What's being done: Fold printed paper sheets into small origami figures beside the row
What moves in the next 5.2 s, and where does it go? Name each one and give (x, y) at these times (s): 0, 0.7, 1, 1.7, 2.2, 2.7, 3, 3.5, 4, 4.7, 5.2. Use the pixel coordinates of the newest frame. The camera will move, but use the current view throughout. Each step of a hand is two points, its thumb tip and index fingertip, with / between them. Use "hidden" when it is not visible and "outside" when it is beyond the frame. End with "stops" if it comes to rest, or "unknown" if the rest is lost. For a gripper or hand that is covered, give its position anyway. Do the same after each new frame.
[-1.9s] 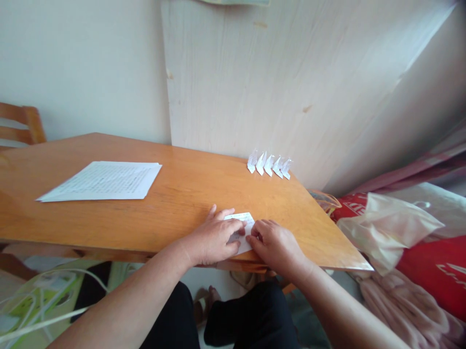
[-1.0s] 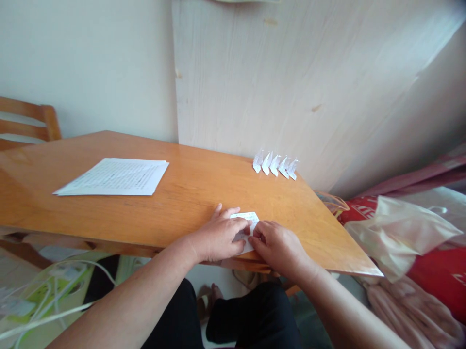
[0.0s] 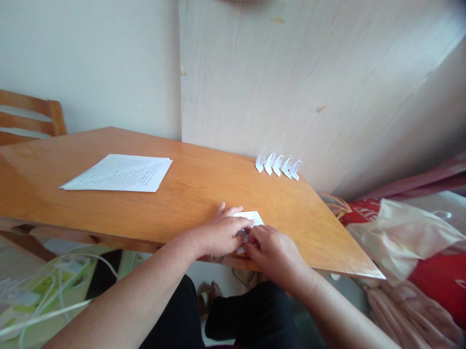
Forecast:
folded printed paper: (250, 224) (250, 224) (250, 229) (252, 231) (250, 229) (251, 230) (251, 229) (254, 231) (251, 235) stops
left hand: (246, 237)/(259, 229) (247, 236)/(256, 230) (246, 243)/(254, 233) (242, 244)/(248, 236) (241, 243)/(248, 236) (239, 240)/(248, 236) (240, 239)/(249, 233) (250, 239)/(249, 234) (233, 227)/(245, 224) (238, 247)/(244, 240) (242, 249)/(243, 244)
right hand: (251, 242)/(253, 248) (246, 250)/(248, 256) (262, 241)/(267, 249) (267, 227)/(260, 224) (260, 232)/(269, 230) (270, 221)/(269, 221) (282, 228)/(280, 231) (288, 258)/(280, 245) (271, 255)/(263, 243) stops

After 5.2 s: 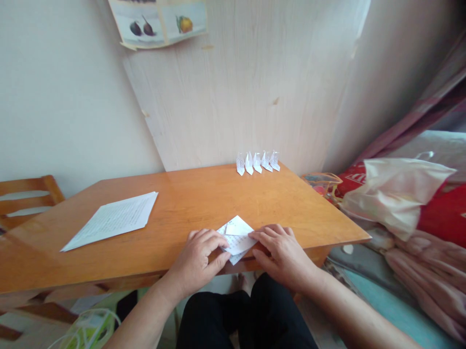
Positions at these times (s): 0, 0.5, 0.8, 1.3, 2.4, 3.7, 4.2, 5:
left hand: (228, 255)/(229, 250) (232, 253)/(238, 243) (234, 250)/(235, 246) (233, 242)/(233, 243) (233, 242)/(233, 243) (227, 244)/(223, 254) stops
right hand: (258, 251)/(249, 241) (258, 251)/(249, 240) (267, 241)/(255, 235) (262, 241)/(259, 242) (259, 235)/(261, 241) (256, 236)/(262, 240) stops

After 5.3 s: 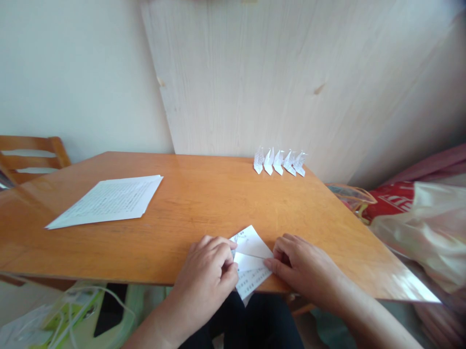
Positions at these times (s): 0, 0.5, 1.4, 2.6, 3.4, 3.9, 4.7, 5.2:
left hand: (230, 264)/(229, 273) (229, 264)/(230, 267) (231, 262)/(243, 252) (231, 263)/(248, 257) (229, 263)/(260, 264) (230, 263)/(261, 265) stops
right hand: (272, 260)/(281, 264) (272, 261)/(281, 265) (273, 261)/(281, 265) (275, 260)/(281, 265) (277, 259)/(280, 264) (275, 259)/(280, 263) (284, 254)/(283, 258) (281, 262)/(281, 258)

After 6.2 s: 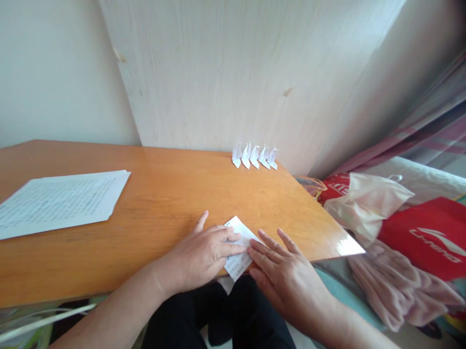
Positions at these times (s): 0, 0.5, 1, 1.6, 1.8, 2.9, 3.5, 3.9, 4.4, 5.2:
left hand: (230, 259)/(251, 253) (224, 247)/(243, 238) (221, 251)/(242, 241) (226, 248)/(239, 237) (223, 251)/(239, 236) (225, 250)/(239, 236) (225, 251)/(240, 238) (228, 251)/(242, 234) (227, 254)/(240, 230) (222, 258)/(241, 235)
right hand: (255, 272)/(244, 255) (252, 278)/(243, 259) (252, 272)/(243, 253) (236, 285)/(232, 270) (236, 287)/(232, 268) (231, 309)/(226, 272) (235, 259)/(236, 260) (229, 259)/(230, 258) (237, 254)/(240, 256) (241, 256)/(242, 250)

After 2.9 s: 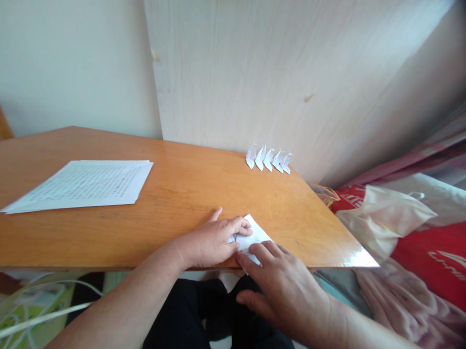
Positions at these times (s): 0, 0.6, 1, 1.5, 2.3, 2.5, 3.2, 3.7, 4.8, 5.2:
folded printed paper: (250, 240) (247, 245) (245, 244) (247, 245) (247, 244) (248, 243) (249, 243) (249, 243) (248, 243) (248, 251)
left hand: (239, 244)/(253, 233) (239, 244)/(254, 235) (243, 245)/(256, 231) (241, 248)/(254, 227) (236, 251)/(255, 232) (235, 251)/(254, 234) (233, 249)/(251, 234) (235, 249)/(252, 233) (242, 265)/(250, 231) (236, 270)/(252, 248)
right hand: (242, 300)/(239, 264) (248, 254)/(249, 255) (242, 253)/(241, 253) (250, 250)/(253, 251) (254, 252)/(254, 246) (255, 251)/(257, 242) (272, 246)/(276, 241) (281, 247)/(282, 242) (269, 275)/(260, 242) (270, 274)/(261, 252)

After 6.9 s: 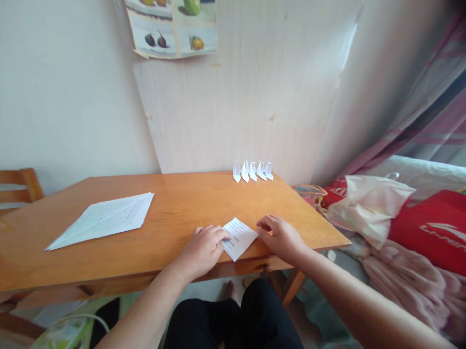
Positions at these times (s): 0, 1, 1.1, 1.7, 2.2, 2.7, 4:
left hand: (221, 243)/(231, 243) (230, 256)/(232, 245) (230, 257)/(232, 246) (236, 259)/(231, 250) (231, 241)/(230, 244) (231, 240)/(228, 245) (227, 236)/(224, 248)
right hand: (260, 230)/(259, 229) (237, 257)/(242, 252) (238, 253)/(244, 253) (238, 254)/(240, 250) (266, 239)/(257, 236) (258, 236)/(257, 238) (257, 234)/(263, 240)

